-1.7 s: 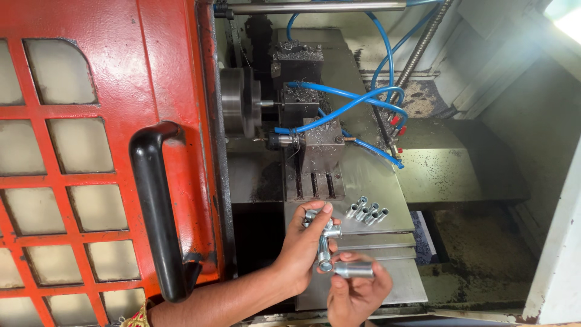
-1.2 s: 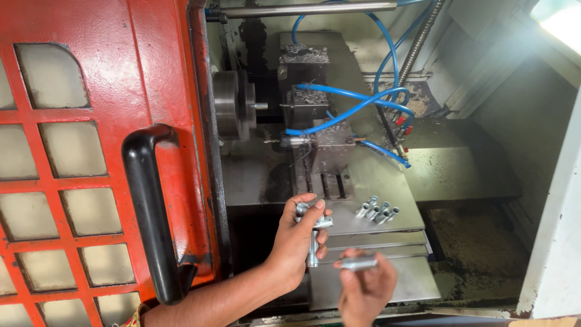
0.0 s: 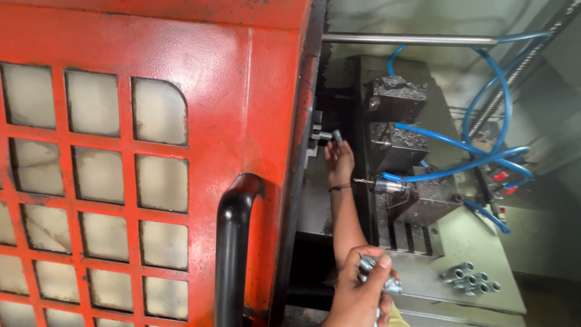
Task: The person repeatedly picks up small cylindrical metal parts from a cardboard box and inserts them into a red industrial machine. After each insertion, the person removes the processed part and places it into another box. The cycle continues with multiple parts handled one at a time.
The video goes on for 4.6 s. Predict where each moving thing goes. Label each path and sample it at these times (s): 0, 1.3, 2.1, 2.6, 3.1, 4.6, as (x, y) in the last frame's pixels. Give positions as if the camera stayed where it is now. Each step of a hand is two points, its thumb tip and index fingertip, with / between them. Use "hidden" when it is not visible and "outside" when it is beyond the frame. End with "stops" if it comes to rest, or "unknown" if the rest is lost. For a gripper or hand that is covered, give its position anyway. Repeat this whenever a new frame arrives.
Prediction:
silver metal sleeve: (324, 136) hidden hidden hidden outside hidden
silver metal sleeve: (337, 137) (319, 138) (321, 139) (323, 129) stops
handful of silver metal sleeves: (379, 276) (376, 287) (381, 292) (361, 253) (355, 259) (380, 299)
left hand: (387, 259)/(381, 256) (386, 269)/(379, 265) (385, 270)/(381, 269) (366, 230)/(367, 230) (363, 228)/(366, 226) (403, 285)/(404, 273)
right hand: (341, 138)/(341, 136) (326, 134)/(322, 137) (321, 136)/(320, 134) (326, 150)/(324, 150) outside (388, 307)/(396, 281)

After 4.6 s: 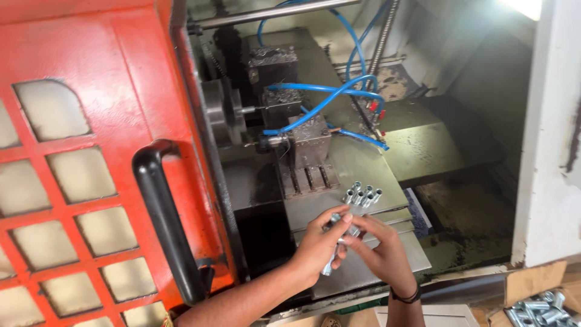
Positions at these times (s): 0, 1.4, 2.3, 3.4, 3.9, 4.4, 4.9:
silver metal sleeve: hidden (404, 266) (366, 212) (263, 114) (250, 114) stops
handful of silver metal sleeves: (337, 238) (348, 239) (330, 217) (324, 205) (327, 210) (328, 212) (336, 217)
left hand: (349, 218)/(351, 209) (352, 212)/(355, 231) (343, 209)/(344, 202) (330, 198)/(327, 197) (333, 204)/(332, 204) (336, 206)/(333, 205) (342, 210)/(341, 211)
right hand: (346, 241)/(345, 219) (432, 273)/(416, 260) (386, 214)/(374, 203) (269, 114)/(267, 112) (263, 117)/(261, 110) (256, 112)/(253, 109) (253, 117)/(253, 105)

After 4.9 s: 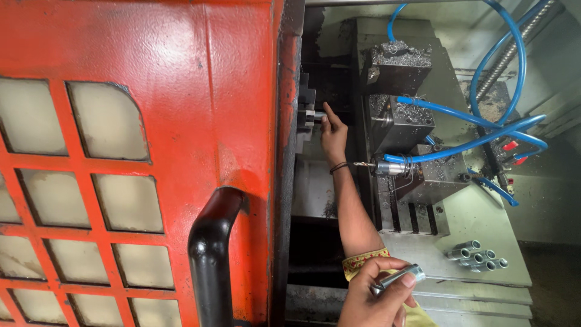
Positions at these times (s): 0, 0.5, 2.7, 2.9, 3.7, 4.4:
silver metal sleeve: hidden hidden hidden hidden (466, 248) (480, 248)
handful of silver metal sleeves: (398, 280) (390, 267) hidden (396, 308) (396, 280) (389, 283)
left hand: (409, 277)/(405, 273) (403, 268)/(397, 258) unknown

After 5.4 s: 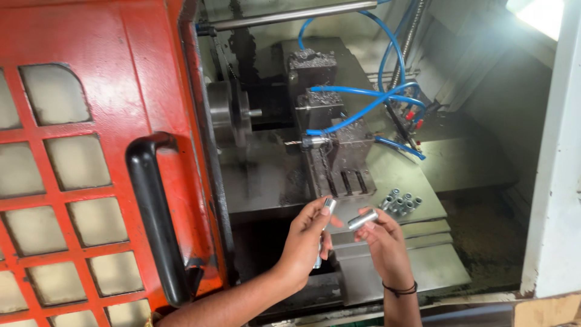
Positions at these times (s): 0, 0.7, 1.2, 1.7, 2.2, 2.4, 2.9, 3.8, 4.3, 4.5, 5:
silver metal sleeve: (362, 219) (271, 148) (270, 104) (256, 115) (255, 118) (255, 118) (256, 115) stops
handful of silver metal sleeves: (324, 227) (334, 213) (334, 216) (339, 220) (346, 221) (347, 225) (344, 223) (337, 248) (355, 252) (362, 254) (346, 243)
left hand: (327, 210)/(335, 201) (345, 221)/(337, 210) (346, 220)/(335, 212) (348, 223)/(338, 215) (352, 223)/(344, 216) (353, 227)/(345, 220) (353, 230)/(345, 218) (345, 250)/(343, 236) (359, 254)/(360, 240) (366, 256)/(370, 245) (365, 234)/(356, 227)
right hand: (370, 222)/(362, 213) (271, 148)/(272, 149) (270, 99)/(269, 97) (259, 108)/(259, 103) (260, 113)/(258, 106) (260, 114)/(258, 108) (255, 115)/(261, 103) outside outside (500, 249)/(508, 225) (364, 256)/(360, 234)

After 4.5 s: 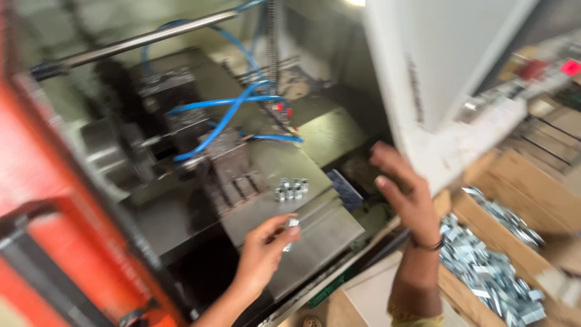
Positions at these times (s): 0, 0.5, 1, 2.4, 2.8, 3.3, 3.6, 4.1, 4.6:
silver metal sleeve: hidden (290, 220) (291, 202) (307, 200) (308, 201) (305, 209) (245, 181) (167, 143) (161, 131)
handful of silver metal sleeves: (290, 231) (273, 229) (270, 237) (272, 219) (277, 217) (268, 210) (258, 209) (264, 200) (272, 201)
left hand: (293, 232)/(295, 221) (285, 213)/(278, 211) (278, 223)/(271, 207) (279, 219)/(272, 207) (277, 209)/(281, 216) (269, 207)/(270, 207) (265, 203)/(266, 199) (262, 199)/(262, 197) (269, 199)/(269, 200)
right hand: (381, 181)/(380, 161) (293, 232)/(284, 215) (299, 201)/(292, 197) (316, 195)/(307, 192) (318, 196)/(309, 193) (312, 203)/(304, 200) (251, 213)/(244, 215) (167, 137)/(165, 139) (162, 125)/(165, 125)

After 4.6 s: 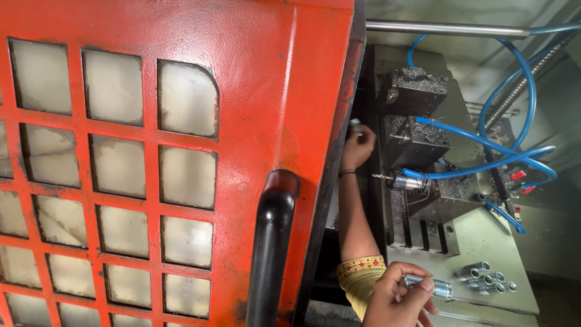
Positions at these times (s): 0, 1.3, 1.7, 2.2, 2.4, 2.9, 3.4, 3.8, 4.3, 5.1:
silver metal sleeve: (355, 125) (345, 129) (348, 129) (344, 129) stops
handful of silver metal sleeves: (428, 286) (429, 293) (430, 293) (424, 287) (425, 288) (426, 290) (426, 291) (430, 293) (428, 294) (415, 273)
left hand: (427, 283)/(422, 279) (428, 289)/(424, 286) (429, 290)/(425, 287) (424, 282)/(420, 281) (425, 284)/(422, 284) (426, 286)/(423, 286) (426, 287)/(423, 286) (429, 291)/(426, 289) (427, 290)/(424, 289) (412, 269)/(412, 267)
right hand: (360, 122)/(362, 122) (352, 120)/(346, 120) (354, 120)/(348, 119) (351, 118)/(344, 118) (350, 119)/(343, 118) (349, 120)/(344, 120) (353, 119)/(346, 125) (349, 120)/(344, 133) stops

